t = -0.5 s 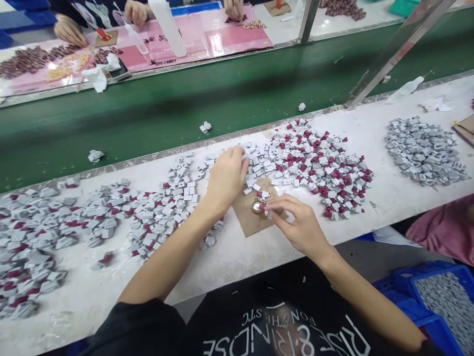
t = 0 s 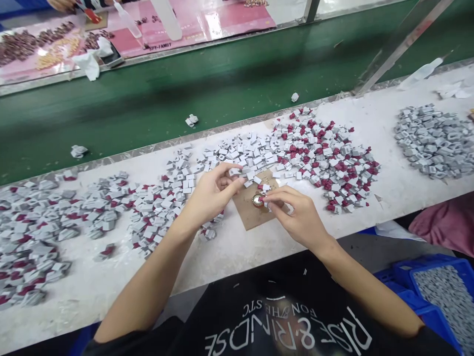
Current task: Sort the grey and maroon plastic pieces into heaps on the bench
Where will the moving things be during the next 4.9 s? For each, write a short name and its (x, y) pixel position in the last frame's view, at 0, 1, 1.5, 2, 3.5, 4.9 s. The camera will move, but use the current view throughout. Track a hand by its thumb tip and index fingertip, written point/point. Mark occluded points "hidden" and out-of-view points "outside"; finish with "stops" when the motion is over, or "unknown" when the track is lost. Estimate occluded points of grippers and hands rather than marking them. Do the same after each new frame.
grey and maroon plastic piece: (264, 201) (280, 170) (279, 167) (275, 168) (192, 112) (88, 131)
grey and maroon plastic piece: (295, 97) (295, 97) (295, 97) (295, 97) (215, 106) (262, 204)
small grey plastic cap: (238, 173) (257, 168) (264, 166) (266, 169) hidden hidden
left hand: (246, 174)/(244, 170) (265, 172)/(261, 165) (272, 172)/(267, 167) (276, 174)/(271, 171) (199, 122)/(189, 118) (246, 179)/(255, 173)
right hand: (268, 203)/(259, 203) (285, 177)/(284, 174) (281, 172)/(281, 165) (277, 174)/(278, 167) (213, 114)/(209, 109) (269, 203)/(264, 204)

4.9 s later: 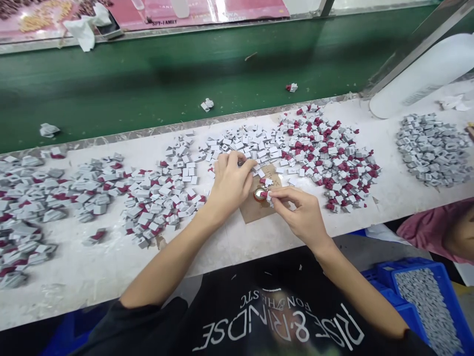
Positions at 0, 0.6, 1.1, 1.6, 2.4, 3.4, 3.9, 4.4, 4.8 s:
grey and maroon plastic piece: (267, 197) (265, 195) (266, 192) (278, 180) (295, 159) (281, 157) (291, 145) (300, 146) (304, 145)
small grey plastic cap: hidden hidden (251, 160) (245, 153) (246, 153) (242, 150) (253, 152) (267, 157) (270, 158)
left hand: (248, 172)/(257, 167) (254, 170)/(258, 171) (258, 168)/(253, 159) (255, 153)/(250, 149) (251, 156)/(246, 152) (248, 154)/(243, 147) (264, 154)/(250, 150) (277, 166)/(267, 157) (282, 165)/(273, 159)
right hand: (271, 197)/(266, 198) (270, 197)/(261, 200) (273, 195)/(264, 197) (282, 185)/(278, 184) (291, 166)/(290, 164) (281, 169)/(280, 169) (286, 158)/(284, 159) (288, 159)/(286, 158) (286, 163)/(285, 160)

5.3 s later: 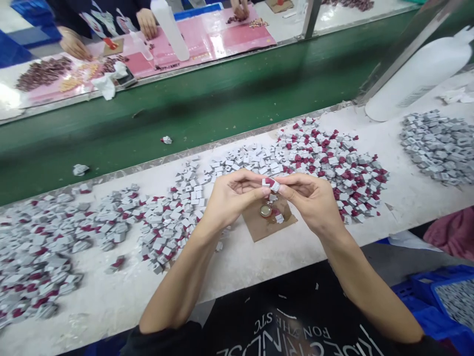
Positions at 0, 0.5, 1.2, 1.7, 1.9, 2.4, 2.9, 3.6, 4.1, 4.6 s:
grey and maroon plastic piece: (271, 185) (175, 125) (149, 137) stops
grey and maroon plastic piece: (166, 139) (166, 139) (148, 140) (274, 177) (288, 179) (296, 193) (291, 209) (274, 210) (281, 203) (294, 186)
small grey plastic cap: hidden hidden hidden hidden hidden hidden hidden (260, 174) (259, 180) (283, 185)
left hand: (277, 193)/(268, 183) (197, 136)/(194, 135) (155, 139)/(156, 140) (277, 181)/(280, 174) (291, 189)/(296, 181) (252, 164)/(253, 157) (262, 159)/(262, 158) (269, 176)/(265, 171) (271, 188)/(260, 177) (294, 192)/(287, 185)
right hand: (275, 186)/(274, 182) (268, 169)/(269, 169) (286, 149)/(286, 151) (271, 182)/(280, 181) (284, 180)/(294, 180) (294, 199)/(295, 191) (293, 210)/(291, 204) (278, 212)/(272, 213) (285, 204)/(284, 202) (300, 185)/(301, 183)

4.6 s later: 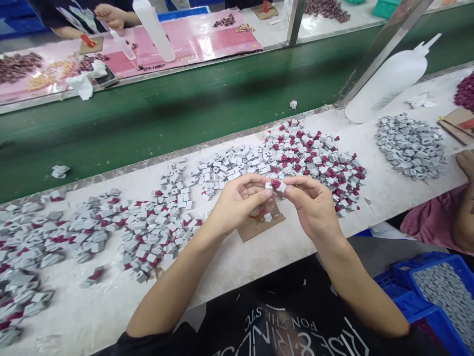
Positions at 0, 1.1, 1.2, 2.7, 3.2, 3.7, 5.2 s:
grey and maroon plastic piece: (278, 185) (253, 135) (239, 120) (96, 128) stops
grey and maroon plastic piece: (293, 104) (293, 104) (293, 104) (257, 211) (258, 212) (292, 176) (237, 124)
grey and maroon plastic piece: hidden hidden hidden (311, 107) (311, 107) (311, 107) (269, 114)
small grey plastic cap: hidden hidden hidden (244, 169) (248, 176) (260, 170) hidden
left hand: (278, 191)/(273, 185) (255, 147)/(254, 144) (239, 131)/(236, 127) (251, 175)/(241, 168) (256, 181)/(251, 173) (268, 175)/(262, 168) (237, 130)/(233, 128)
right hand: (284, 185)/(285, 183) (277, 168)/(275, 161) (275, 156)/(273, 154) (263, 213)/(258, 216) (263, 212)/(259, 218) (297, 178)/(300, 176) (272, 119)/(269, 113)

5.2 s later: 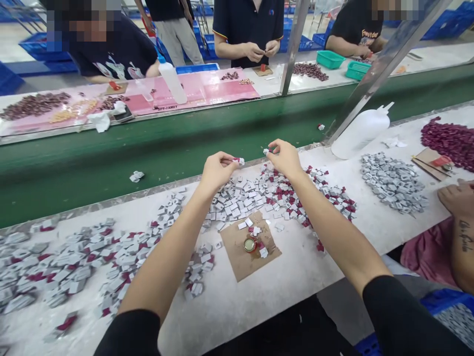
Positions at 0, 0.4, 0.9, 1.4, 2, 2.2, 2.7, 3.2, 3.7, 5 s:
grey and maroon plastic piece: (238, 160) (232, 155) (67, 209) stops
grey and maroon plastic piece: (267, 151) (257, 148) (263, 206) (264, 250) (257, 250) (255, 250) (256, 250) (260, 241) (268, 221) (248, 192)
small grey plastic cap: hidden hidden hidden hidden (228, 217) (232, 220) (235, 220) (240, 221) (258, 212) hidden
left hand: (238, 164)/(235, 163) (232, 157)/(228, 155) (264, 204)/(262, 201) (267, 240)/(266, 248) (228, 221)/(231, 217) (236, 223)/(233, 217) (244, 225)/(239, 216) (249, 223)/(242, 214) (265, 218)/(259, 210) (252, 194)/(251, 192)
right hand: (269, 155)/(267, 150) (256, 154)/(253, 152) (264, 201)/(269, 200) (270, 249)/(265, 237) (262, 249)/(257, 246) (262, 247)/(255, 246) (263, 247)/(256, 247) (265, 237)/(264, 234) (274, 217)/(273, 213) (269, 194)/(267, 192)

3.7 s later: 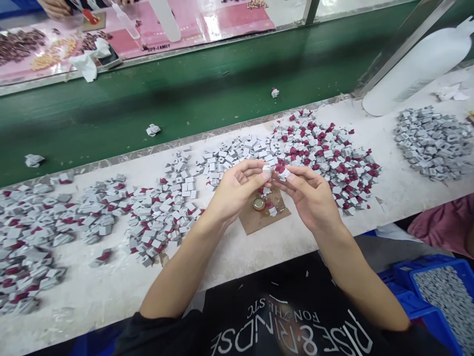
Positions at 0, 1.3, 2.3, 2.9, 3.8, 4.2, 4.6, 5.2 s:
grey and maroon plastic piece: (281, 170) (257, 142) (188, 113) stops
grey and maroon plastic piece: (275, 93) (275, 93) (246, 143) (255, 207) (261, 210) stops
small grey plastic cap: hidden hidden hidden (231, 148) (251, 200) (231, 198) (232, 195) (230, 194)
left hand: (275, 174)/(268, 168) (261, 150)/(259, 149) (223, 154)/(227, 148) (234, 153)/(236, 148) (270, 197)/(272, 203) (247, 198)/(239, 189) (234, 192)/(235, 197) (242, 198)/(240, 191)
right hand: (286, 173)/(283, 171) (280, 151)/(277, 149) (258, 152)/(256, 149) (269, 206)/(266, 206) (271, 209)/(272, 196) (273, 205)/(268, 206) (270, 207)/(264, 209) (268, 207)/(264, 210)

